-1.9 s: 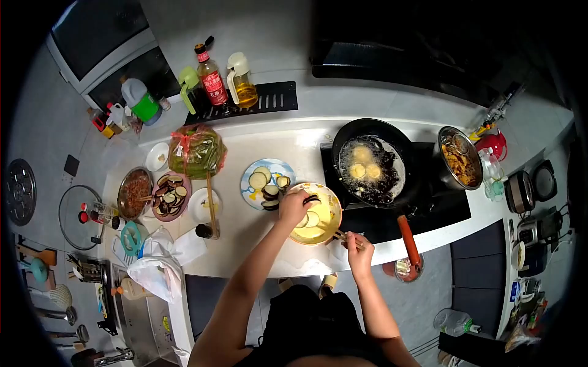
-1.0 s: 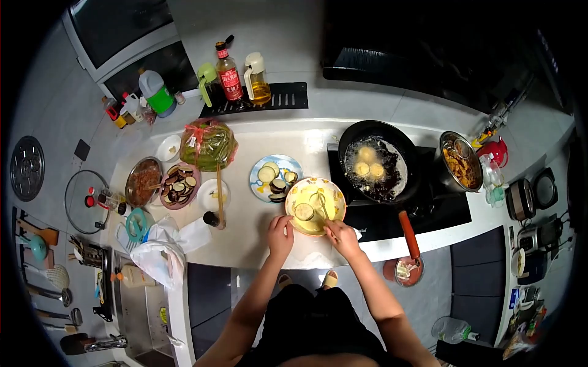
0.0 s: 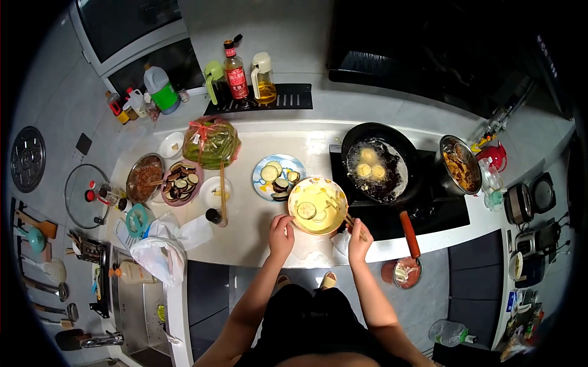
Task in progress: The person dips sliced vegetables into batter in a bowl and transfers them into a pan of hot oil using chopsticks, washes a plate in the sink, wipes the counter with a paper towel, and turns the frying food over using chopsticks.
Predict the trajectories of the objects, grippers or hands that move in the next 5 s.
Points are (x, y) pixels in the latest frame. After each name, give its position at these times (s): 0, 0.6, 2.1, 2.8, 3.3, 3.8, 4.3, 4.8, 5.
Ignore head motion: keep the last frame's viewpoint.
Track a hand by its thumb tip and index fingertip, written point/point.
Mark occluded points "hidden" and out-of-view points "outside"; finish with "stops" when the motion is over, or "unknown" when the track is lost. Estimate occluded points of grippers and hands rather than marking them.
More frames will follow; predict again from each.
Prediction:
pair of wooden chopsticks: (347, 219) (325, 215) (334, 229) (406, 203) (405, 200) (369, 223) (323, 227) (338, 215) (333, 216)
round eggplant slice: (328, 199) (322, 197) (307, 212) (371, 177) (379, 187) stops
left hand: (288, 225)/(292, 219) (285, 223)/(289, 218) (283, 220)/(287, 215) (321, 210)/(326, 205) (334, 214)/(339, 209) (295, 220)/(299, 215) (275, 228)/(279, 222) stops
right hand: (357, 220)/(353, 220) (324, 226)/(324, 221) (354, 228)/(344, 229) (427, 206)/(414, 205) (413, 198)/(407, 202) (377, 222)/(371, 221) (323, 233)/(324, 232) (347, 216)/(346, 218) (341, 216)/(338, 218)

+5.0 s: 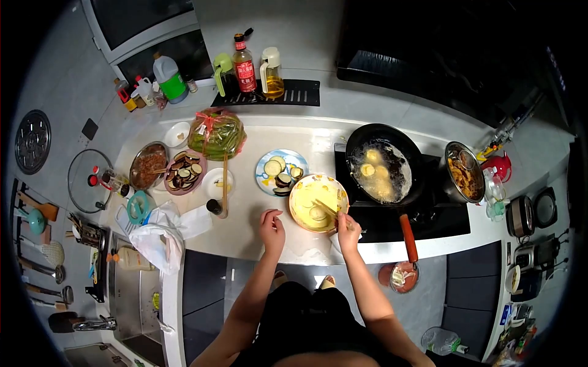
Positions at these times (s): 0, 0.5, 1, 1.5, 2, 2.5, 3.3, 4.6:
pair of wooden chopsticks: (334, 214) (314, 213) (338, 212) (339, 212) (351, 229) (412, 200) (405, 205) (344, 217)
round eggplant slice: (313, 201) (313, 196) (313, 193) (316, 195) (319, 206) (388, 170) (400, 180) (400, 180)
round eggplant slice: (318, 214) (318, 214) (318, 214) (318, 214) (318, 214) (318, 214) (318, 214) (309, 196)
left hand: (276, 218)/(280, 212) (271, 219)/(276, 213) (273, 217)/(278, 213) (274, 216)/(279, 211) (286, 216)/(291, 211) (319, 207)/(325, 202) (319, 209)/(324, 205) (281, 219)/(285, 215)
right hand: (341, 214)/(338, 217) (310, 230)/(311, 224) (354, 211)/(345, 210) (358, 212)/(346, 213) (372, 230)/(359, 229) (431, 211)/(419, 206) (416, 212)/(409, 209) (366, 215)/(353, 216)

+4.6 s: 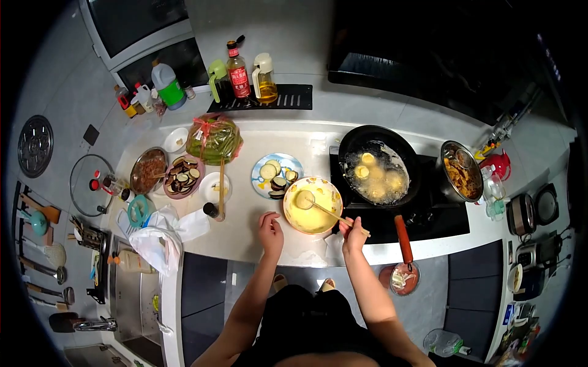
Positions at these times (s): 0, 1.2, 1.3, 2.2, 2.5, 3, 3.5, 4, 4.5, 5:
pair of wooden chopsticks: (338, 218) (366, 215) (378, 205) (407, 175) (362, 193) (321, 209) (335, 214) (339, 215) (335, 215) (340, 218)
round eggplant slice: (304, 199) (329, 182) (344, 167) (385, 161) stops
round eggplant slice: hidden hidden hidden hidden hidden (268, 171) (293, 176) (312, 210) stops
round eggplant slice: hidden hidden hidden hidden hidden (279, 181) (285, 177) (291, 174) (290, 172) (305, 196)
left hand: (274, 221)/(278, 217) (294, 217)/(299, 212) (297, 214)/(302, 209) (320, 200)/(325, 196) (299, 204)/(303, 199) (274, 182)/(267, 182) (290, 179)/(284, 171) (290, 177)/(290, 168) (293, 177)/(288, 160) (304, 203)/(307, 192)
right hand: (359, 217)/(347, 218) (388, 223)/(375, 220) (400, 214)/(389, 210) (417, 178)/(409, 178) (379, 198)/(368, 196) (337, 213)/(328, 214) (351, 221)/(343, 220) (353, 221)/(346, 221) (350, 221)/(343, 220) (354, 226)/(348, 224)

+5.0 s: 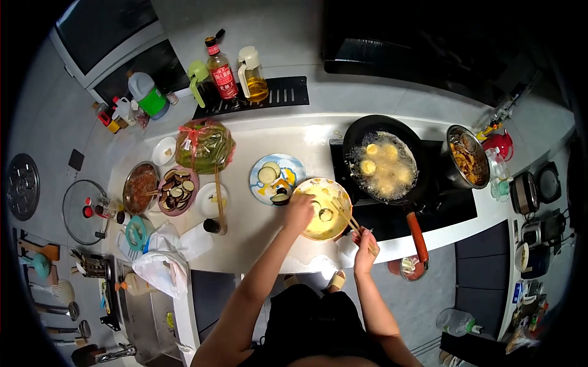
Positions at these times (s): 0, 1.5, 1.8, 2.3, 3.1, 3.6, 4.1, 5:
pair of wooden chopsticks: (352, 223) (339, 220) (321, 224) (345, 224) (360, 248) (360, 248) (387, 215) (385, 189)
round eggplant slice: (311, 200) (316, 202) (317, 201) (326, 200) (334, 216) (325, 219) (344, 172) (361, 154)
round eggplant slice: hidden (288, 209) (286, 213) (288, 215) (309, 207) (315, 215) stops
left hand: (311, 208)/(313, 197) (290, 212)/(285, 206) (288, 216)/(282, 210) (290, 218)/(285, 212) (309, 212)/(306, 208) (310, 215)/(310, 207) (312, 205)/(313, 196) (309, 207)/(311, 200)
right hand: (367, 231)/(360, 228) (344, 224)/(342, 222) (320, 239)/(321, 231) (352, 223)/(346, 224) (381, 256)/(369, 252) (383, 251)/(369, 249) (410, 223)/(395, 218) (393, 196)/(386, 193)

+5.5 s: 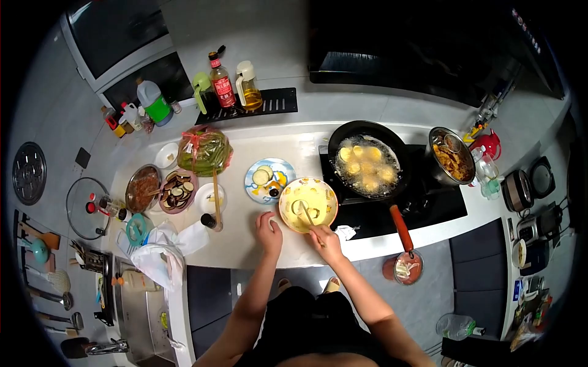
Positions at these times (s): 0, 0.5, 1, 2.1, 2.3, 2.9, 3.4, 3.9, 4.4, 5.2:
pair of wooden chopsticks: (311, 223) (331, 211) (325, 209) (323, 208) (329, 211) (346, 234) (408, 190) (411, 166) (412, 186) (324, 221)
round eggplant slice: (300, 206) (308, 198) (309, 198) (303, 193) (301, 194) (318, 212) (382, 158) (392, 158) stops
left hand: (271, 222)/(273, 214) (265, 225)/(266, 217) (266, 222)/(268, 215) (260, 223)/(262, 216) (260, 223)/(262, 216) (287, 218)/(291, 212) (309, 205)/(314, 199) (324, 196)/(327, 189) (322, 202)/(327, 197) (274, 225)/(277, 219)
right hand: (313, 233)/(312, 228) (346, 208)/(336, 211) (332, 210)/(327, 212) (332, 204)/(326, 207) (345, 210)/(335, 211) (364, 235)/(354, 235) (424, 194)/(413, 190) (420, 162)/(414, 165) (428, 188)/(418, 187) (324, 227)/(325, 223)

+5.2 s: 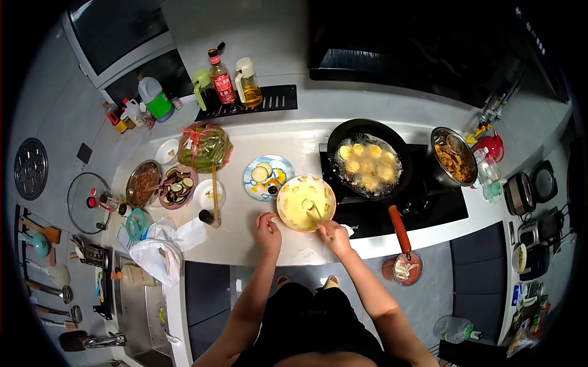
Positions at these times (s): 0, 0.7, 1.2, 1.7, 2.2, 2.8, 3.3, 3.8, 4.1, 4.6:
pair of wooden chopsticks: (321, 219) (310, 214) (327, 205) (325, 211) (324, 215) (315, 210) (321, 220) (363, 203) (384, 193) (349, 198)
round eggplant slice: (308, 205) (300, 203) (310, 198) (306, 205) (295, 199) (295, 204) (288, 207) (326, 173) (356, 176) (351, 176)
left hand: (270, 222)/(274, 216) (269, 219)/(271, 213) (267, 217)/(270, 211) (269, 219)/(271, 212) (264, 221)/(267, 215) (263, 222)/(265, 215) (261, 221)/(264, 214) (280, 213)/(284, 207) (287, 211)/(292, 205) (272, 209)/(274, 204)
right hand: (321, 226)/(322, 222) (311, 220)/(312, 218) (332, 208)/(331, 206) (334, 206)/(329, 210) (342, 214)/(333, 217) (324, 209)/(320, 213) (342, 218)/(332, 219) (384, 209)/(373, 207) (397, 191)/(388, 192) (367, 204)/(359, 201)

